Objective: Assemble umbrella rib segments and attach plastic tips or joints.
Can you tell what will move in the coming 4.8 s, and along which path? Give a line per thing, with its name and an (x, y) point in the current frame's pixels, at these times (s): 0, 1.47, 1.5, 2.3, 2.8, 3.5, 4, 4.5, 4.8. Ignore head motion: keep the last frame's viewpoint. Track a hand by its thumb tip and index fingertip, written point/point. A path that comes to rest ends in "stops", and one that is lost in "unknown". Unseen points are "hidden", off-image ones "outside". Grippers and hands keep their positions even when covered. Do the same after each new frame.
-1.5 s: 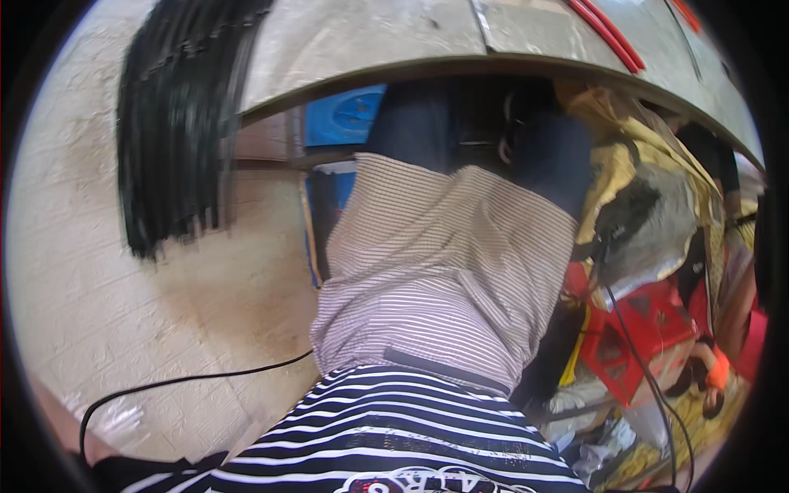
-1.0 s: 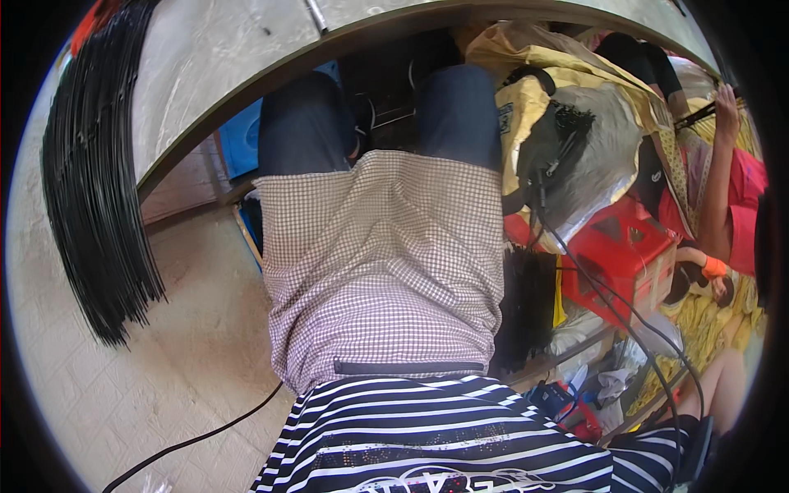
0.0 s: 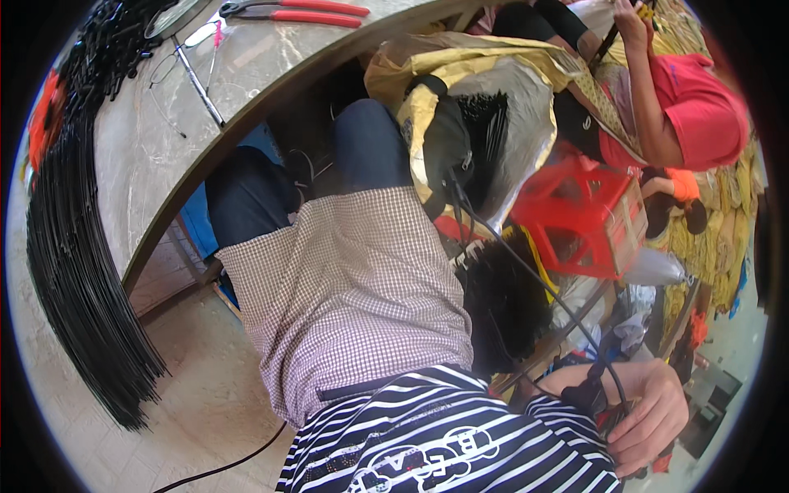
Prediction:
left hand: (129, 418)/(125, 406) (272, 384)/(280, 381) (271, 395)/(278, 391) (193, 290)/(193, 282) (385, 344)/(394, 341) (403, 308)/(414, 300) (436, 332)/(447, 302) (431, 360)/(459, 338) (424, 346)/(443, 332)
right hand: (647, 451)/(615, 467) (499, 294)/(493, 292) (497, 295)/(491, 292) (482, 293)/(479, 292) (600, 331)/(586, 320) (576, 305)/(533, 333) unknown

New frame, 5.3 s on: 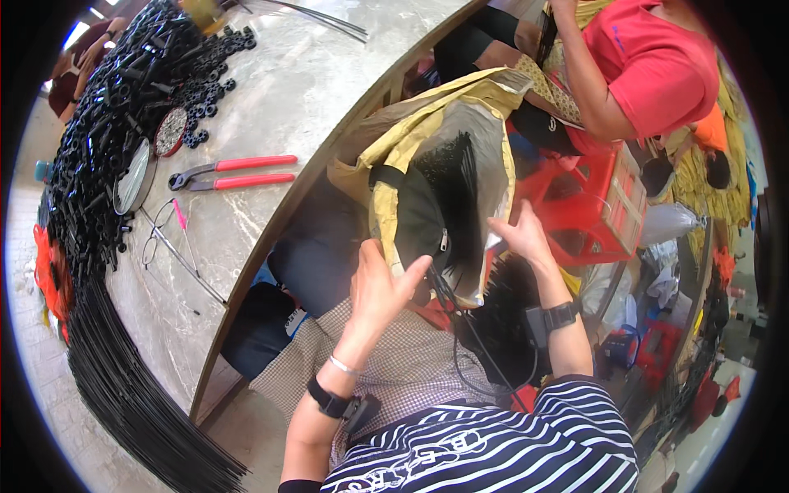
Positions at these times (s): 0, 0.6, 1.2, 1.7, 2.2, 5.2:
yellow woven sack: (438, 191) (439, 197) (427, 185) (433, 191) (449, 160) (449, 160)
left hand: (417, 256)/(379, 241) (424, 319)/(414, 324) (410, 324)/(400, 334) (389, 327)/(371, 323) (366, 407)/(356, 389) unknown
right hand: (495, 219)/(524, 198) (488, 208)/(480, 210) (448, 194)/(439, 203) (510, 176)/(515, 177) (487, 340)/(505, 334) (729, 156)/(730, 149)

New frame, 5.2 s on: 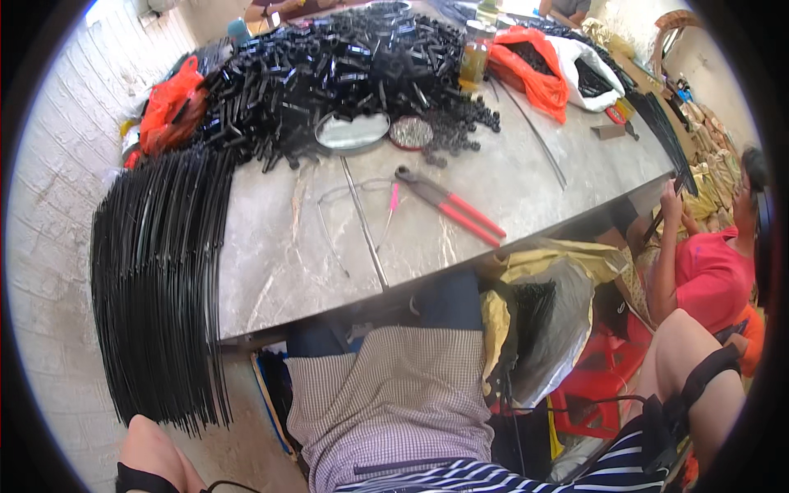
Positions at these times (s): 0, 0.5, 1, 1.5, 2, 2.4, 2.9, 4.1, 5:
eyeglasses with pink temple: (355, 189) (355, 189) (344, 196) (415, 267) (440, 279) (455, 273) hidden (471, 382) (392, 453)

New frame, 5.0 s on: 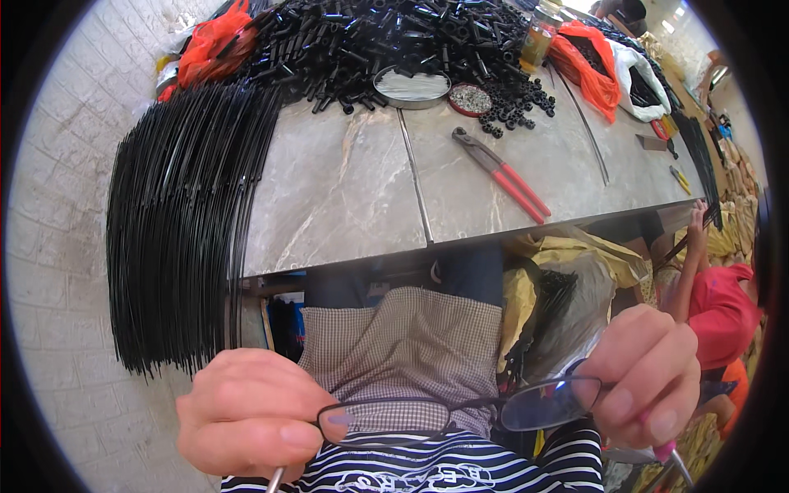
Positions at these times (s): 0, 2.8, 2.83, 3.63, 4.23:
red-handled pliers: (501, 173) (489, 172) (492, 174) (543, 189) (543, 189)
small bunch of black umbrella ribs: hidden hidden hidden (244, 221) (275, 241)
left hand: (336, 420)/(302, 425) (344, 294)/(344, 284) (333, 293)/(331, 283) (245, 297)/(236, 271) (265, 315)/(260, 295)
right hand: (582, 424)/(638, 437) (501, 199)/(511, 172) (505, 201)/(515, 174) (485, 239)/(479, 228) (281, 294)/(283, 301)

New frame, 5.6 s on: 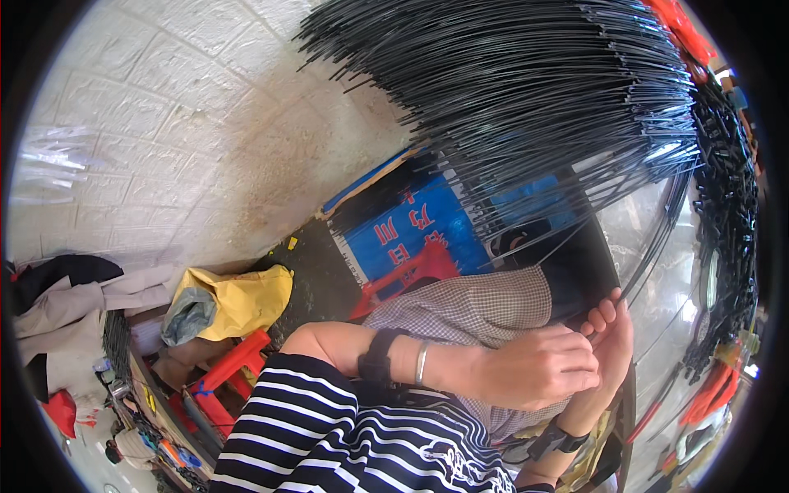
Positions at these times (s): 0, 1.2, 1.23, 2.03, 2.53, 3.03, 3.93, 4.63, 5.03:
small bunch of black umbrella ribs: (647, 253) (632, 247) (630, 253) (622, 260) (638, 274) (649, 269) (656, 260) (640, 271) (637, 253)
left hand: (568, 392)/(588, 379) (570, 269)/(568, 261) (573, 275)/(571, 270) (565, 303)/(566, 284) (588, 329)/(598, 314) (545, 344)/(548, 338) (495, 390)/(497, 383) (563, 264)/(574, 241) (555, 206)/(558, 187)
right hand: (627, 301)/(614, 287) (595, 273)/(582, 257) (599, 285)/(588, 272) (600, 299)/(591, 284) (612, 303)/(604, 288) (629, 303)/(618, 288) (637, 308)/(627, 291) (622, 296)/(612, 279) (609, 285)/(597, 268)

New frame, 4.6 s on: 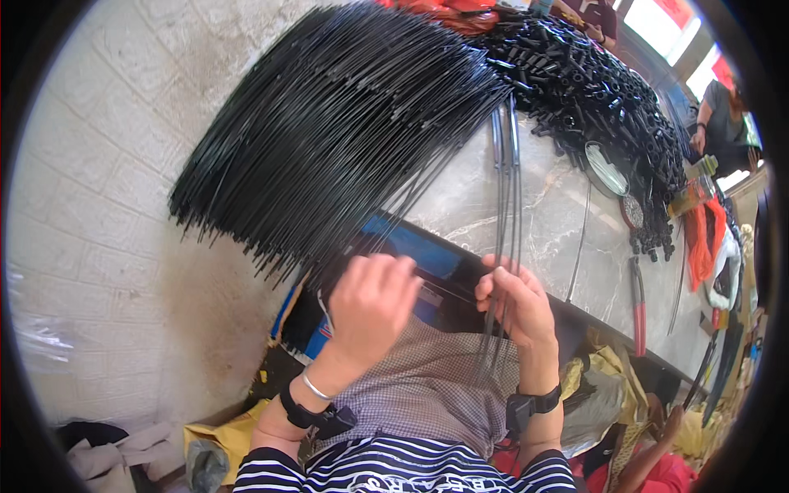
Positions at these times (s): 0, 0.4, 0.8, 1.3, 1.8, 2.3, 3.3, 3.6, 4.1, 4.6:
small bunch of black umbrella ribs: (505, 234) (492, 223) (492, 229) (491, 230) (488, 227) (494, 228) (498, 230) (500, 233) (471, 225) (474, 213)
left hand: (416, 283)/(407, 261) (388, 243)/(380, 228) (389, 238)/(384, 221) (475, 315)/(479, 308) (446, 303)/(443, 295) (405, 233)/(398, 205) (413, 279)/(403, 267) (410, 271)/(403, 265) (413, 271)/(406, 263) (349, 222)/(338, 205)
right hand: (501, 267)/(485, 259) (480, 268)/(462, 263) (478, 281)/(462, 277) (482, 285)/(467, 283) (489, 288)/(469, 288) (488, 288)/(469, 288) (500, 288)/(481, 292) (508, 288)/(487, 291) (441, 275)/(425, 272) (438, 269)/(427, 270)

